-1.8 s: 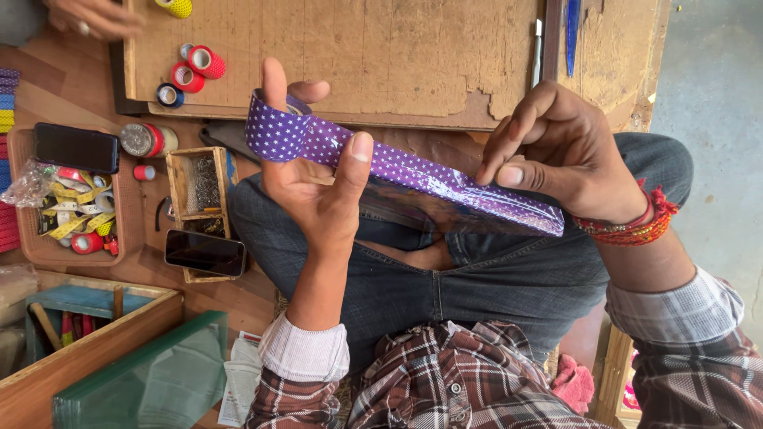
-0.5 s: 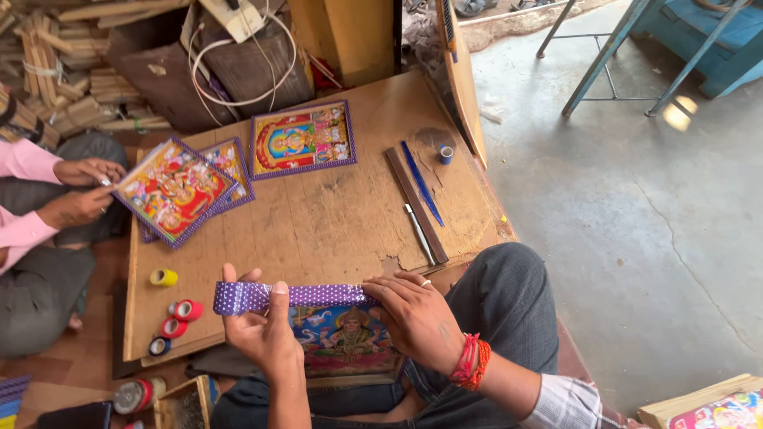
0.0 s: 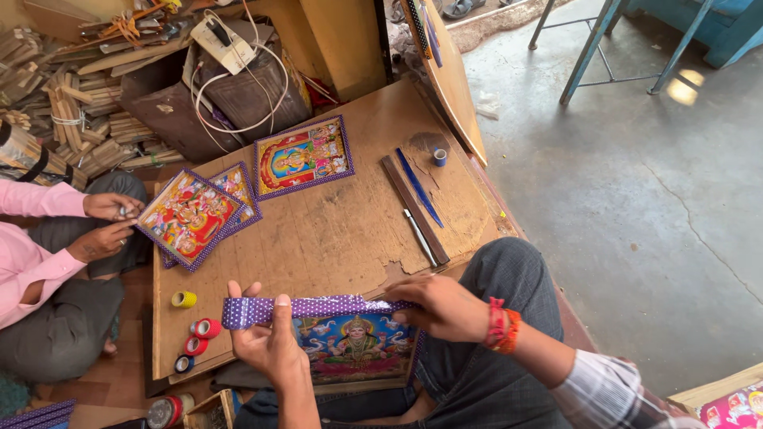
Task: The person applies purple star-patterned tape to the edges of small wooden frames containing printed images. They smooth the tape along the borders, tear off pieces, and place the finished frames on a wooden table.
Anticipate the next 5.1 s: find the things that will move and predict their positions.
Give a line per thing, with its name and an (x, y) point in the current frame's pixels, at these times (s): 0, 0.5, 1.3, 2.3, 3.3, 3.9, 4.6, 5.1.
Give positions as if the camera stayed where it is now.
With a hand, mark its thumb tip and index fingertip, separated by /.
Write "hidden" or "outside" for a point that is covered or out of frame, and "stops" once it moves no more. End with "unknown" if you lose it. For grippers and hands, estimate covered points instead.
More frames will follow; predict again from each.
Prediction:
wooden frame with goddess and pink lotus print: (355, 343) (356, 346) (332, 353) (296, 387) (313, 371) outside outside outside
purple star-patterned tape roll: (242, 312) (241, 314) (236, 326) (232, 355) (230, 404) outside outside outside
left hand: (285, 298)/(233, 284) (286, 300)/(234, 287) (283, 311)/(233, 296) (276, 363)/(230, 326) (313, 388)/(222, 361) outside outside outside
right hand: (396, 319)/(383, 298) (416, 319)/(424, 302) (374, 340)/(324, 310) (291, 375)/(253, 348) (370, 359)/(374, 332) (366, 426)/(357, 378) (368, 424)/(362, 426) (353, 419)/(353, 400)

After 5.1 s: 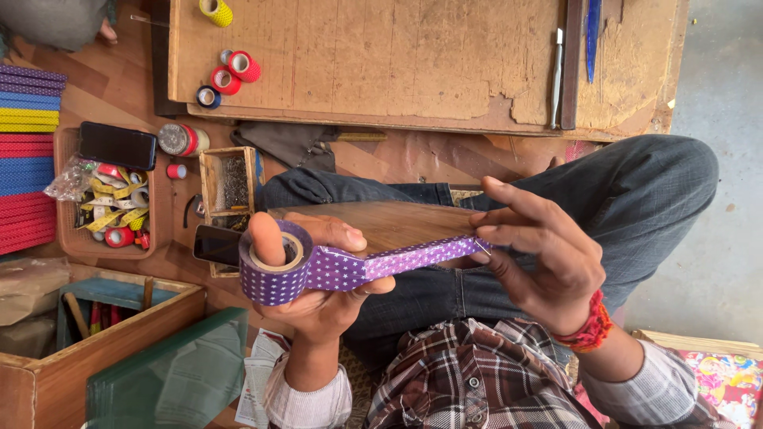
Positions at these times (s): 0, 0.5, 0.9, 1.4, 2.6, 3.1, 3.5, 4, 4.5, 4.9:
wooden frame with goddess and pink lotus print: (384, 232) (406, 237) (410, 186) (422, 157) (450, 150) (434, 163) (427, 163) (420, 166) (425, 168) (414, 185)
purple star-patterned tape roll: (275, 262) (298, 241) (437, 112) (254, 46) (298, 74) (296, 82) (293, 81) (294, 80) (287, 95) (296, 113)
left hand: (391, 278)/(265, 200) (405, 260)/(315, 180) (501, 203)/(471, 73) (275, 75)/(275, 46) (339, 79)/(330, 69) (338, 91)/(326, 81) (336, 92)/(312, 65) (320, 91)/(285, 46) (342, 98)/(274, 58) (332, 109)/(288, 81)
right hand: (474, 247)/(490, 231) (481, 254)/(484, 230) (499, 231)/(502, 195) (506, 186)/(509, 154) (520, 184)/(522, 171) (566, 127)/(563, 129) (565, 162)/(552, 111) (340, 112)/(352, 72) (423, 115)/(447, 117) (397, 167)/(374, 112)

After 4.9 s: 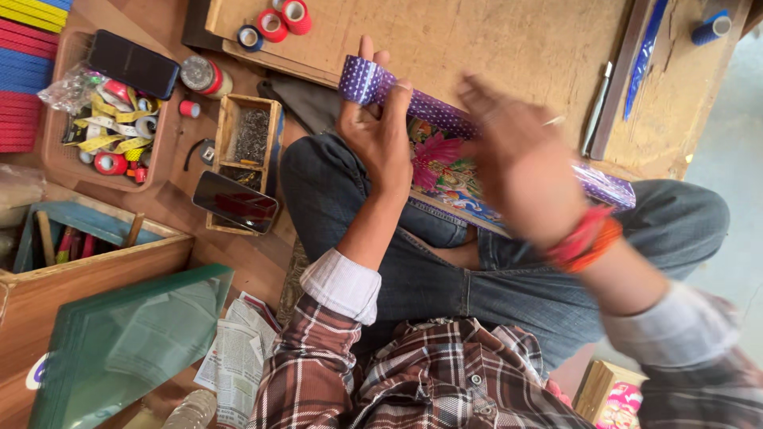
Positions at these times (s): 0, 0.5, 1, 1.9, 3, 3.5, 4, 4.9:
wooden frame with goddess and pink lotus print: (471, 179) (479, 174) (475, 184) (483, 205) (479, 158) (519, 158) (524, 159) (517, 165)
purple star-patterned tape roll: (364, 80) (351, 87) (342, 103) (362, 116) (668, 130) (415, 7) (433, 26) (417, 36)
left hand: (401, 85)/(364, 45) (390, 90)/(356, 50) (380, 106)/(346, 65) (405, 123)/(361, 78) (671, 209)/(661, 140) (419, 46)/(438, 14) (493, 60)/(474, 36) (469, 66)/(453, 37)
right hand: (464, 156)/(463, 96) (512, 172)/(519, 125) (505, 202)/(526, 155) (415, 157)/(399, 120) (544, 221)/(549, 206) (588, 175)/(594, 164) (600, 176)/(611, 158) (648, 189)/(651, 147)

